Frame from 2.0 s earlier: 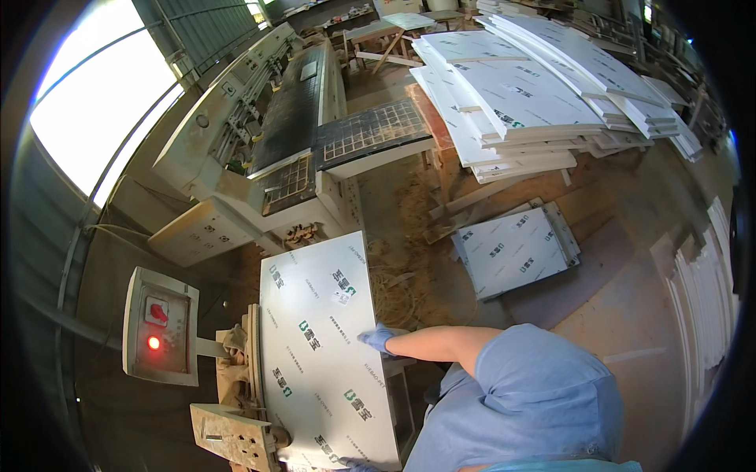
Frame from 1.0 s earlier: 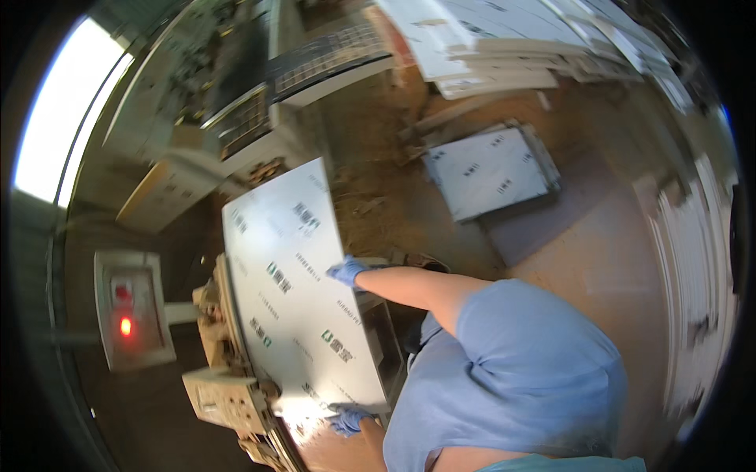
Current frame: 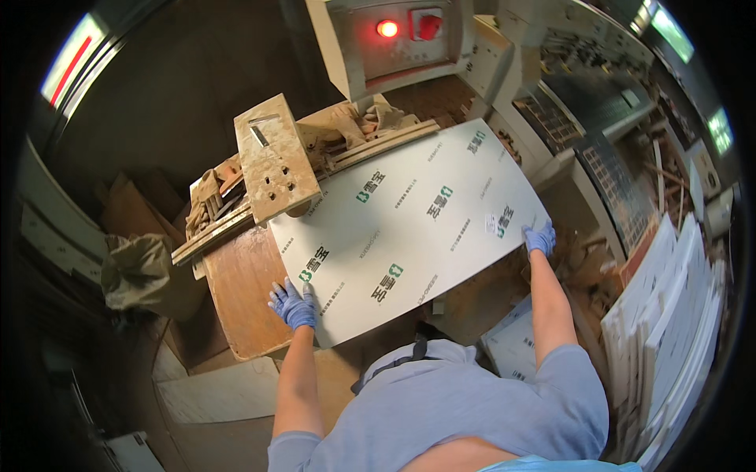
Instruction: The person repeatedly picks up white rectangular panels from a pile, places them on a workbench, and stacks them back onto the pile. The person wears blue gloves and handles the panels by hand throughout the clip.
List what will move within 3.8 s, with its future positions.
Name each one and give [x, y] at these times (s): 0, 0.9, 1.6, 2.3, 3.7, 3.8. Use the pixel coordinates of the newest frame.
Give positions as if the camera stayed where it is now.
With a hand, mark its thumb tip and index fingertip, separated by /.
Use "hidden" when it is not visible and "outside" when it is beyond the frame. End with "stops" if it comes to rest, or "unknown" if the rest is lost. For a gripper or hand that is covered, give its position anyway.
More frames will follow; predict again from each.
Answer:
long white laminated panel: [408, 224] [332, 259] [256, 293] [259, 294] [265, 298] [265, 298]
left hand: [306, 286]/[285, 279] [307, 342]/[301, 343] [258, 348]/[264, 342] [259, 347]/[266, 341] [262, 351]/[257, 353] [261, 351]/[257, 353]
right hand: [524, 228]/[550, 220] [452, 279]/[468, 248] [371, 329]/[374, 291] [374, 327]/[375, 290] [386, 327]/[381, 290] [385, 327]/[381, 290]

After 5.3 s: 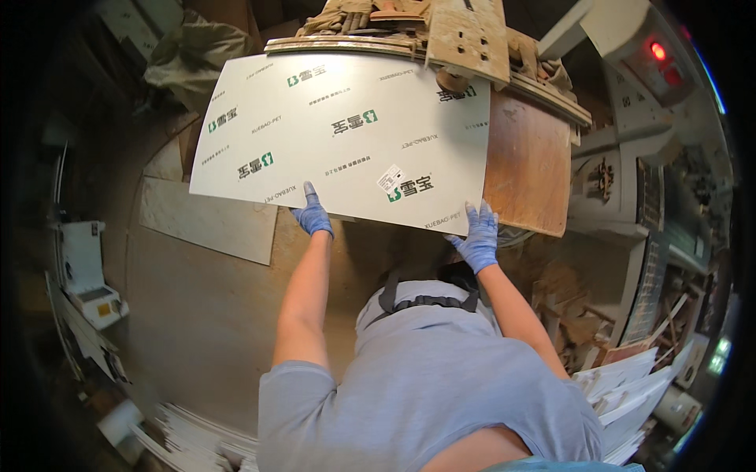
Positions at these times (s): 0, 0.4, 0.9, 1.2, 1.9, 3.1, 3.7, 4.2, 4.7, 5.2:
long white laminated panel: [345, 136] [346, 134] [342, 133] [343, 133] [354, 132] [403, 223] [425, 294] [297, 406] stops
square white laminated panel: [617, 399] [617, 399] [617, 399] [617, 399] [617, 399] [617, 399] [617, 399] [617, 399] [527, 400] [513, 354]
left hand: [307, 184]/[293, 187] [313, 182]/[296, 187] [311, 181]/[295, 187] [309, 181]/[294, 186] [251, 184]/[234, 191] [370, 162]/[385, 164] [428, 245]/[441, 247] [527, 239]/[524, 243] [558, 350]/[567, 338] [454, 320]/[452, 322]
right hand: [448, 237]/[469, 203] [451, 236]/[473, 203] [456, 234]/[475, 204] [469, 241]/[472, 234] [412, 205]/[407, 205] [357, 273]/[364, 261] [389, 272]/[388, 263] [417, 418]/[420, 411] outside [413, 456]/[423, 448]

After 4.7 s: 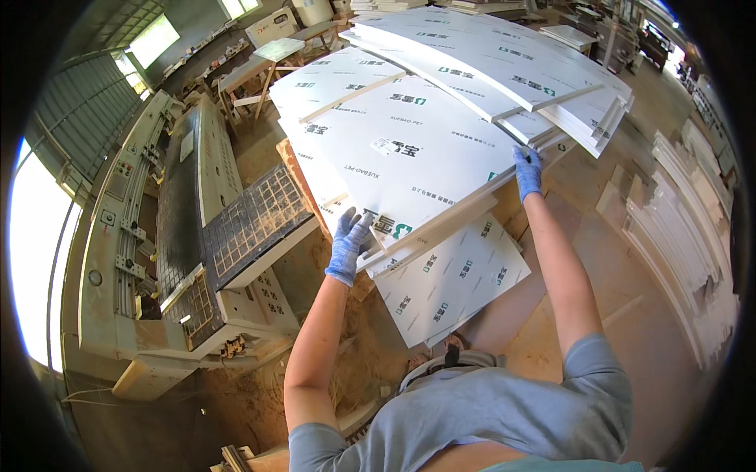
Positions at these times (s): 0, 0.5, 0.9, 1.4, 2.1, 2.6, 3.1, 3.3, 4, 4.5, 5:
square white laminated panel: [413, 153] [410, 205] [430, 241] [431, 242] [416, 255] [397, 355] [397, 339] [400, 313] [395, 282] [399, 280] [396, 297]
left hand: [369, 215]/[357, 210] [430, 308]/[433, 297] [419, 310]/[425, 296] [374, 290]/[383, 276] [352, 326]/[351, 310] [417, 428]/[412, 414] [412, 398]/[412, 384] [416, 379]/[427, 362] [412, 360]/[425, 355] stops
right hand: [515, 148]/[520, 148] [526, 188]/[515, 187] [543, 209]/[529, 211] [541, 227]/[524, 227] [528, 228]/[511, 230] [463, 251]/[450, 252] [510, 287]/[495, 277] [520, 252]/[508, 247] [504, 257]/[502, 257] [504, 255]/[503, 257] [478, 302]/[495, 262]

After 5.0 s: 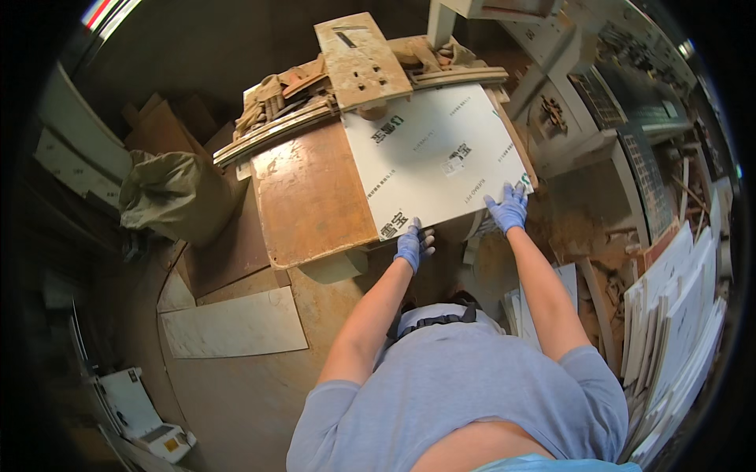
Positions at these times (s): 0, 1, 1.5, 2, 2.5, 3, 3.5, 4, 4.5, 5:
square white laminated panel: [435, 157] [435, 156] [434, 155] [433, 157] [433, 156] [433, 155] [429, 158] [429, 156] [341, 176] [333, 177]
left hand: [413, 217]/[421, 224] [405, 218]/[412, 228] [402, 218]/[410, 229] [402, 218]/[409, 230] [403, 217]/[410, 227] [404, 217]/[411, 227] [402, 219]/[407, 226] [399, 221]/[404, 230] [294, 249]/[306, 261] [285, 251]/[297, 265]
right hand: [485, 199]/[508, 182] [484, 207]/[502, 186] [484, 207]/[501, 187] [483, 208]/[500, 187] [484, 208]/[500, 188] [484, 207]/[500, 187] [500, 206]/[515, 183] [503, 207]/[510, 179] [432, 228]/[431, 208] [422, 228]/[421, 209]

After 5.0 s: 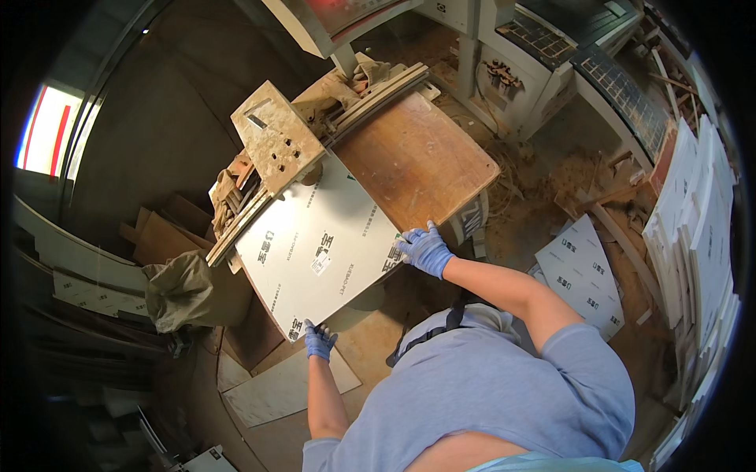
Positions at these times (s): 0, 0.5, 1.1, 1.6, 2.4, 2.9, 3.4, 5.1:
square white laminated panel: [313, 244] [308, 253] [353, 241] [371, 231] [365, 248] [321, 248] [295, 264] [500, 336]
left hand: [305, 317]/[320, 322] [359, 301]/[348, 296] [352, 291]/[345, 273] [354, 298]/[349, 281] [350, 311]/[336, 287] [362, 308]/[348, 286] [364, 306]/[349, 283] [380, 291]/[389, 283]
right hand: [406, 260]/[399, 243] [410, 257]/[402, 241] [397, 260]/[393, 241] [397, 270]/[389, 250] [397, 277]/[390, 258] [409, 272]/[406, 260] [411, 273]/[405, 251] [468, 336]/[460, 327]

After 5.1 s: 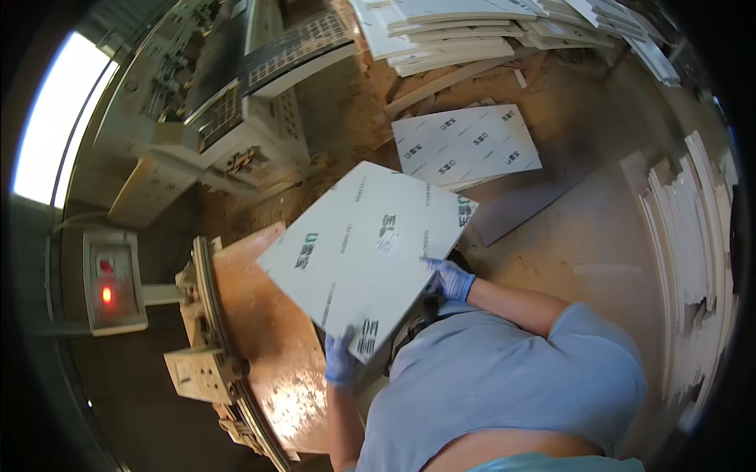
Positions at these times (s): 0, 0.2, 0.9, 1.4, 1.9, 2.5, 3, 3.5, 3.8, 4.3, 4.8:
square white laminated panel: [366, 250] [439, 156] [459, 62] stops
square white laminated panel: [455, 7] [455, 7] [455, 7] [448, 15] [459, 21] [405, 35] [332, 127] [321, 224] [318, 242] [326, 284] [328, 284]
left hand: [343, 332]/[344, 319] [378, 243]/[382, 241] [345, 130]/[338, 132] outside outside [338, 24]/[345, 25] [350, 173]/[344, 172] [329, 267]/[332, 261] [355, 279]/[359, 274] [365, 323]/[369, 323] [377, 313]/[375, 318]
right hand: [421, 257]/[413, 261] [456, 203]/[448, 207] [468, 189]/[463, 198] [476, 175]/[477, 180] [469, 205]/[467, 209] [467, 91]/[456, 99] [432, 87]/[413, 96] [382, 215]/[379, 220] [348, 176]/[345, 185] [377, 271]/[379, 271] [327, 236]/[330, 238]

